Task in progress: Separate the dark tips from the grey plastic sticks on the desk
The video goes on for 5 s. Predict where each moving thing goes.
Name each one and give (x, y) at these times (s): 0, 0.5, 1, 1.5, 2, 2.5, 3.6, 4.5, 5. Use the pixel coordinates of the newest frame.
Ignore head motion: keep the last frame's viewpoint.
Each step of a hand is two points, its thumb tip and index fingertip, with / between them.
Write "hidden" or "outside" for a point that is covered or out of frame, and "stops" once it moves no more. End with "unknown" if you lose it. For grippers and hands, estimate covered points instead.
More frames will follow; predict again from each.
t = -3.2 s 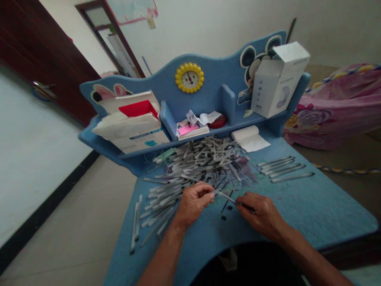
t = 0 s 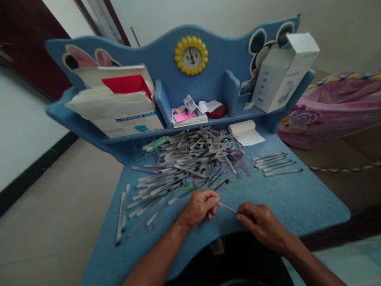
grey plastic pen with dark tip: (232, 211) (228, 210) (228, 202) (264, 156) stops
grey plastic pen barrel: (230, 164) (230, 164) (230, 164) (230, 164) (230, 164) (230, 164) (228, 171) (197, 199) (194, 202)
thin dark ink refill: (221, 184) (221, 184) (221, 184) (221, 184) (221, 184) (221, 184) (221, 184) (216, 186) (205, 184)
left hand: (221, 199)/(219, 205) (217, 196)/(217, 203) (216, 193)/(217, 198) (218, 197)/(219, 195) (220, 200)/(220, 198) (219, 202)/(220, 200) (214, 199)/(215, 198) (198, 192)/(199, 192) (198, 192)/(201, 190)
right hand: (240, 216)/(242, 223) (234, 214)/(237, 222) (234, 208)/(234, 210) (266, 159)/(266, 162) (267, 151)/(266, 153) (260, 150)/(258, 150) (235, 181)/(238, 187) (226, 180)/(225, 183) (214, 181)/(214, 185)

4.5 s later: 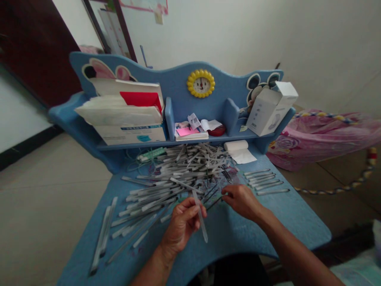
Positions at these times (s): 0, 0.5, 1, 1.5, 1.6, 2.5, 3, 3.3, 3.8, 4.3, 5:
grey plastic pen barrel: (200, 215) (197, 218) (199, 226) (198, 226) (198, 228) (194, 204) (189, 197) (191, 198) (193, 198) (193, 198) (197, 201)
thin dark ink refill: (215, 203) (204, 199) (209, 193) (212, 192) (211, 194) hidden hidden hidden hidden hidden hidden
small black pen tip: hidden hidden hidden hidden hidden (221, 198) (213, 216) (209, 215) (212, 215) (215, 214) (215, 217)
left hand: (199, 207)/(200, 208) (199, 207)/(201, 206) (205, 215)/(207, 214) (205, 216)/(207, 217) (206, 217)/(208, 217) (195, 199)/(195, 198) (186, 194)/(186, 193) (188, 195)/(187, 194) (189, 196)/(188, 195) (189, 197)/(189, 196) (193, 199)/(191, 196)
right hand: (225, 197)/(223, 200) (213, 198)/(212, 201) (215, 192)/(221, 195) (219, 193)/(224, 196) (218, 195)/(224, 198) (222, 201)/(221, 200) (213, 220)/(214, 220) (209, 221)/(211, 217) (211, 220)/(214, 218) (217, 215)/(215, 212) (216, 222)/(218, 218)

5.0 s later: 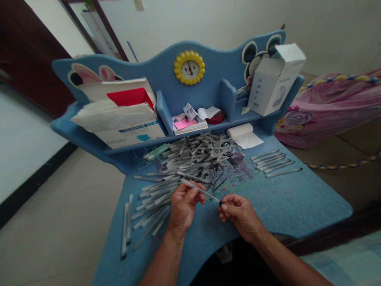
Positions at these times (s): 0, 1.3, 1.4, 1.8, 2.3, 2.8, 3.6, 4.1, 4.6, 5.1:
grey plastic pen barrel: (200, 191) (184, 164) (184, 164) (182, 163) (183, 163) (178, 163) (179, 162) (179, 162) (181, 162) (182, 162)
small black pen tip: (221, 203) (204, 166) (203, 166) (202, 164) stops
left hand: (197, 189)/(195, 187) (182, 165)/(182, 163) (183, 164)/(182, 162) (181, 163)/(180, 160) (179, 162)/(179, 161) (176, 162)/(175, 161) (175, 163)/(173, 161) (176, 163)/(175, 161) (179, 163)/(178, 160) (181, 163)/(179, 161)
right hand: (222, 208)/(224, 204) (204, 169)/(203, 169) (204, 166)/(203, 170) (203, 159)/(201, 169) (203, 170)/(203, 171) (201, 173)/(199, 176) (203, 167)/(203, 164) (204, 164)/(204, 163) stops

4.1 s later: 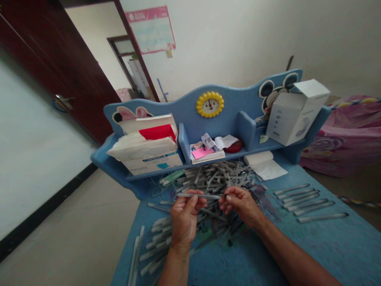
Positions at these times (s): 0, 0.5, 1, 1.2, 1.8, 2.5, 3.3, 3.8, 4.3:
grey plastic pen barrel: (199, 196) (202, 196) (203, 196) (203, 196) (204, 196) (203, 198) (213, 201) (215, 201) (216, 200)
left hand: (197, 197)/(195, 193) (200, 197)/(198, 193) (202, 197)/(200, 194) (203, 198)/(200, 193) (204, 197)/(202, 194) (200, 197)/(200, 195) (217, 209)/(220, 200) (221, 213)/(223, 211) (223, 214)/(225, 215)
right hand: (227, 199)/(225, 197) (228, 201)/(229, 195) (227, 202)/(227, 196) (227, 202)/(227, 197) (225, 200)/(224, 198) (228, 197)/(226, 199) (224, 198)/(219, 198) (231, 200)/(233, 206) (231, 200)/(237, 206)

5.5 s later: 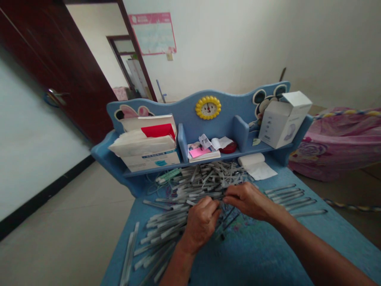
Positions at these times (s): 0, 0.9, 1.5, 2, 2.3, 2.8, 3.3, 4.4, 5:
grey plastic pen barrel: (213, 195) (214, 195) (207, 205) (202, 198) (204, 197) (204, 198) (209, 199) (216, 204) (214, 200)
translucent pen cap: hidden hidden (245, 176) (246, 177) (234, 206) (238, 205) (233, 207) (230, 212) (224, 209)
left hand: (219, 210)/(220, 214) (218, 207)/(218, 212) (208, 197)/(208, 196) (200, 192)/(199, 194) (201, 193)/(200, 193) (201, 195)/(199, 194) (204, 196)/(202, 196) (215, 199)/(213, 201) (216, 198)/(214, 199)
right hand: (225, 198)/(231, 204) (226, 195)/(235, 207) (251, 182)/(247, 181) (248, 182)/(247, 183) (236, 210)/(236, 209) (237, 209)/(238, 207) (233, 211)/(234, 207) (231, 213)/(232, 215) (229, 212)/(227, 206)

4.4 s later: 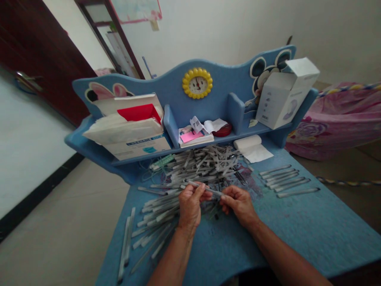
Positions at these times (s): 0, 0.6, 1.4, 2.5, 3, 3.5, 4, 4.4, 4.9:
grey plastic pen barrel: (207, 189) (204, 185) (276, 160) (272, 164) stops
grey plastic pen barrel: hidden hidden hidden (230, 158) (226, 186) (203, 197) (207, 190) (212, 192) (209, 188)
thin dark ink refill: hidden hidden hidden hidden hidden (215, 184) (219, 170) (216, 175) (221, 179)
left hand: (206, 184)/(204, 186) (206, 183)/(205, 184) (215, 188)/(218, 196) (211, 190)/(211, 194) (216, 192)/(218, 193) (204, 187)/(206, 193) (211, 195)/(213, 200) (213, 197)/(215, 199) (213, 195)/(214, 195)
right hand: (222, 197)/(224, 199) (220, 196)/(218, 190) (266, 166)/(260, 166) (235, 168)/(233, 165) (239, 197)/(243, 206) (217, 184)/(219, 186) (221, 167)/(221, 172) (214, 176)/(217, 182) (229, 179)/(227, 179)

